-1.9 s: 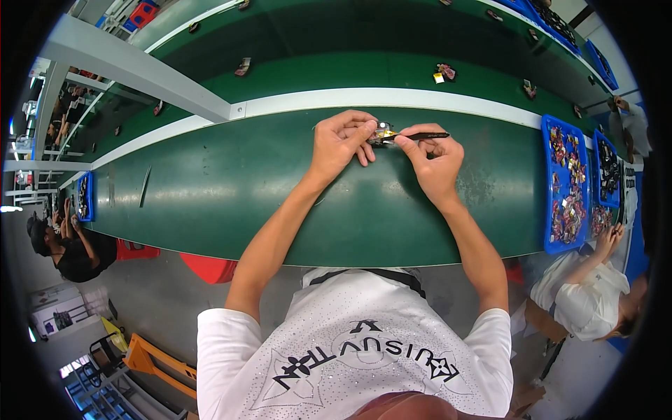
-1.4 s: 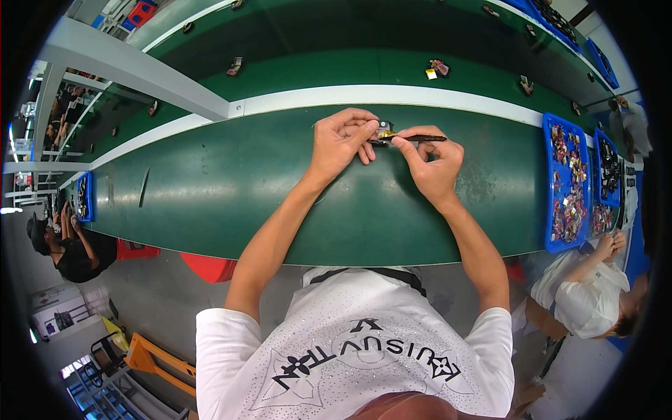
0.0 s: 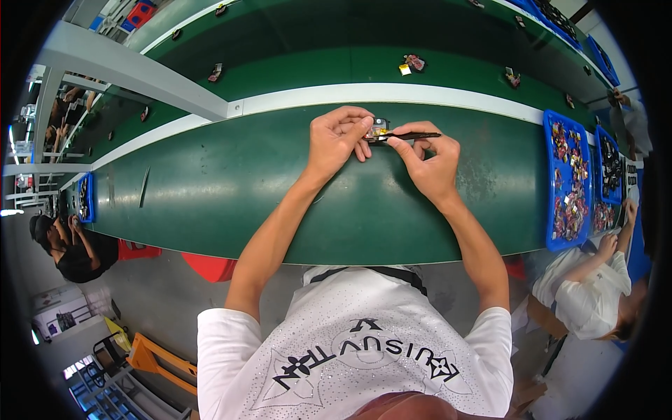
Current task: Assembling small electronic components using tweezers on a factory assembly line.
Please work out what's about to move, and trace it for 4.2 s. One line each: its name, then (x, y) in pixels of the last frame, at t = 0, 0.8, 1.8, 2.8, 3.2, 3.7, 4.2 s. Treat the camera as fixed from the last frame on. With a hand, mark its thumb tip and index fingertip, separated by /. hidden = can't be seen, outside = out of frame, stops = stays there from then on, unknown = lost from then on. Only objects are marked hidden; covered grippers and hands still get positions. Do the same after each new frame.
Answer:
black tweezers: (412, 135) (418, 155) (445, 131) (445, 137) (457, 123) (458, 131) (461, 130)
small electronic module with battery: (377, 130) (423, 134) (387, 67) (370, 54) (355, 45) stops
small electronic module with battery: (413, 64) (413, 64) (413, 64) (383, 70) (419, 114) (431, 130) (436, 130)
left hand: (369, 120)/(373, 118) (391, 132)/(390, 123) (353, 64)/(349, 63) (377, 62)/(369, 56) (404, 101)/(403, 98) (414, 121)/(410, 118) (418, 120)/(413, 117)
right hand: (393, 139)/(398, 132) (405, 149)/(406, 149) (431, 133)/(438, 129) (434, 136)/(442, 134) (442, 128)/(447, 121) (442, 134)/(448, 128) (446, 132)/(451, 127)

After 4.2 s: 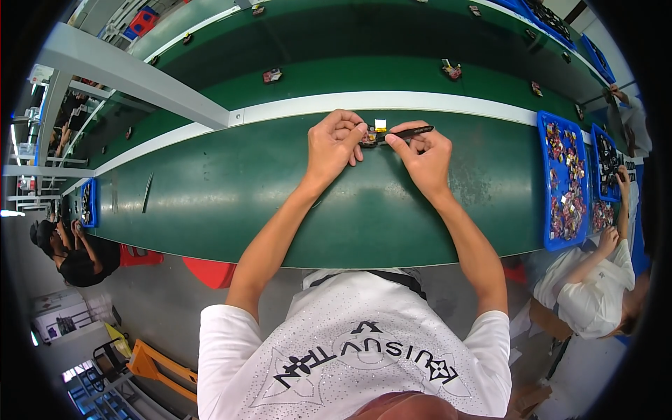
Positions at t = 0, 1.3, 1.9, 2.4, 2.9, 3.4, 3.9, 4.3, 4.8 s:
black tweezers: (406, 133) (414, 134) (415, 136) (417, 136) (417, 138) (416, 144) (417, 144) (419, 149) (409, 161)
small electronic module with battery: (373, 134) (383, 137) (384, 135) (385, 134) (387, 132) (390, 131) (392, 131) stops
left hand: (364, 127)/(361, 125) (371, 127)/(374, 125) (372, 125)/(375, 123) (373, 126)/(375, 122) (372, 124)/(376, 121) (374, 124)/(377, 121) (375, 122)/(379, 121) (382, 125)/(385, 120) (381, 133)/(380, 122)
right hand: (391, 137)/(396, 131) (395, 136)/(400, 132) (397, 136)/(401, 133) (399, 138)/(402, 134) (400, 139)/(404, 135) (400, 142)/(403, 140) (401, 144)/(406, 140) (402, 146)/(407, 142) (396, 152)/(398, 152)

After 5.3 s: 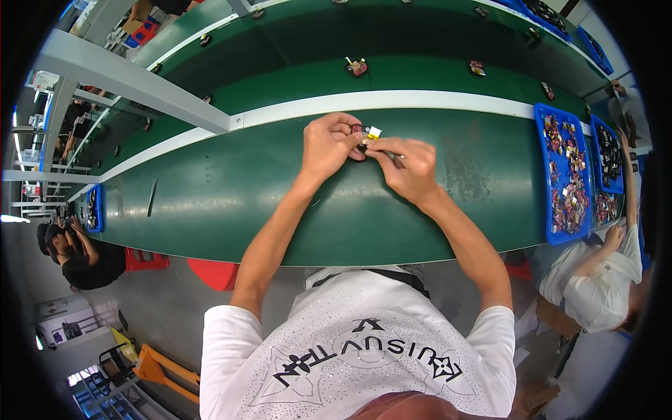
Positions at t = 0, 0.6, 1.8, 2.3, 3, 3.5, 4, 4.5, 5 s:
black tweezers: (386, 153) (395, 140) (392, 139) (395, 134) (399, 143) (400, 143) (407, 137) stops
small electronic module with battery: (364, 138) (294, 68) (229, 93) stops
small electronic module with battery: (357, 67) (357, 67) (317, 83) (330, 137) (350, 141) (353, 142) (362, 147) (367, 145) (373, 140)
left hand: (357, 133)/(358, 125) (320, 72)/(311, 77) (341, 69)/(339, 69) (340, 125)/(343, 128) (354, 135)/(354, 136) (357, 136)/(356, 136) (362, 133)/(370, 133) (362, 134)/(373, 131) (362, 133)/(373, 127)
right hand: (374, 149)/(375, 147) (385, 139)/(389, 133) (383, 138)/(385, 133) (385, 138)/(388, 130) (384, 145)/(389, 139) (386, 144)/(392, 139) (392, 141)/(395, 134) (392, 142)/(396, 134) (397, 138)/(399, 132)

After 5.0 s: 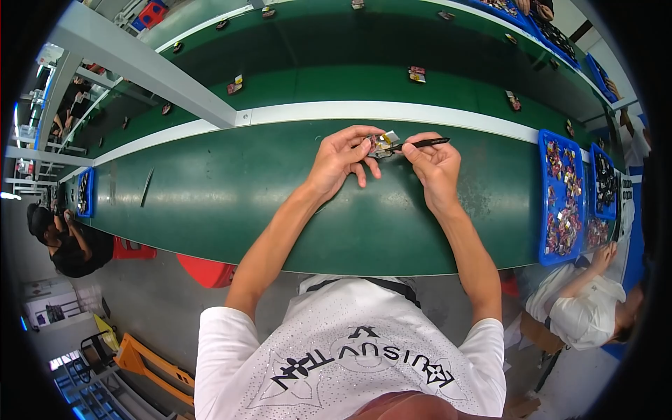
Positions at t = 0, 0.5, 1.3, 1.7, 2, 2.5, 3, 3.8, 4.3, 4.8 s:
black tweezers: (419, 144) (425, 142) (422, 151) (420, 154) (419, 153) (420, 154) (416, 154) (415, 157) (410, 165) (408, 162)
right hand: (406, 147)/(408, 141) (412, 145)/(414, 139) (403, 152)/(406, 148) (401, 155)/(404, 152) (398, 155)/(402, 152) (398, 156)/(403, 152) (398, 158)/(401, 155) (396, 157)/(400, 153) (396, 163)/(396, 162) (391, 161)/(394, 158)

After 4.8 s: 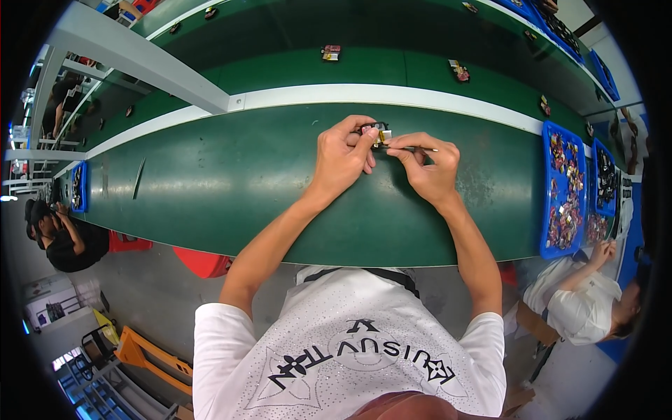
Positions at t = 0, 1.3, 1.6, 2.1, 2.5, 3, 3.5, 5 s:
black tweezers: (411, 148) (411, 134) (409, 134) (419, 136) (417, 134) (426, 134) (428, 135) (433, 140)
small electronic module with battery: (377, 135) (350, 59) stops
small electronic module with battery: (331, 52) (331, 52) (331, 52) (289, 49) (279, 49) (336, 118) (380, 131) (409, 141)
left hand: (375, 132)/(377, 126) (314, 59)/(292, 63) (297, 60)/(282, 68) (297, 46)/(291, 56) (281, 50)/(279, 51) (342, 102)/(343, 99) (367, 128)/(370, 121) (387, 137)/(391, 126)
right hand: (392, 147)/(395, 144) (398, 135)/(404, 129) (397, 135)/(403, 129) (405, 135)/(410, 130) (404, 135)/(408, 128) (413, 136)/(418, 130) (413, 137)/(418, 131) (418, 143)/(420, 138)

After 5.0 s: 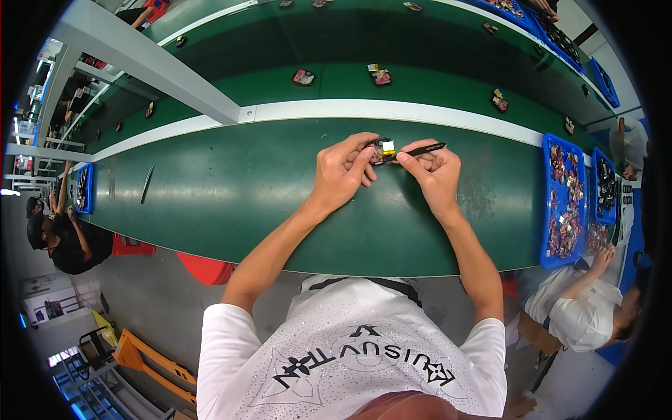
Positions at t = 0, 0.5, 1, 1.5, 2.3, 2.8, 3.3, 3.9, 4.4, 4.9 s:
black tweezers: (417, 151) (420, 160) (421, 162) (423, 158) (418, 175) (413, 176) (435, 149) (432, 152) (432, 152) (437, 155)
small electronic module with battery: (383, 151) (387, 156) (391, 156) (390, 155) (393, 156) (399, 158) (401, 79) (385, 77) stops
small electronic module with battery: (379, 75) (379, 75) (379, 75) (379, 75) (379, 75) (379, 75) (379, 75) (325, 79) (408, 151) (435, 166)
left hand: (371, 149)/(375, 139) (374, 149)/(383, 143) (377, 149)/(385, 142) (377, 151)/(384, 143) (386, 157)/(387, 148) (386, 154)/(388, 147) (379, 63)/(364, 58) (329, 69)/(315, 81) (365, 120)/(359, 123) (391, 150)/(387, 145)
right hand: (402, 154)/(404, 150) (400, 161)/(404, 157) (401, 162)/(406, 158) (403, 160)/(408, 155) (401, 170)/(405, 168) (401, 172)/(403, 173) (421, 148)/(427, 141) (417, 151)/(423, 145) (421, 155)/(425, 149) (424, 159)/(428, 155)

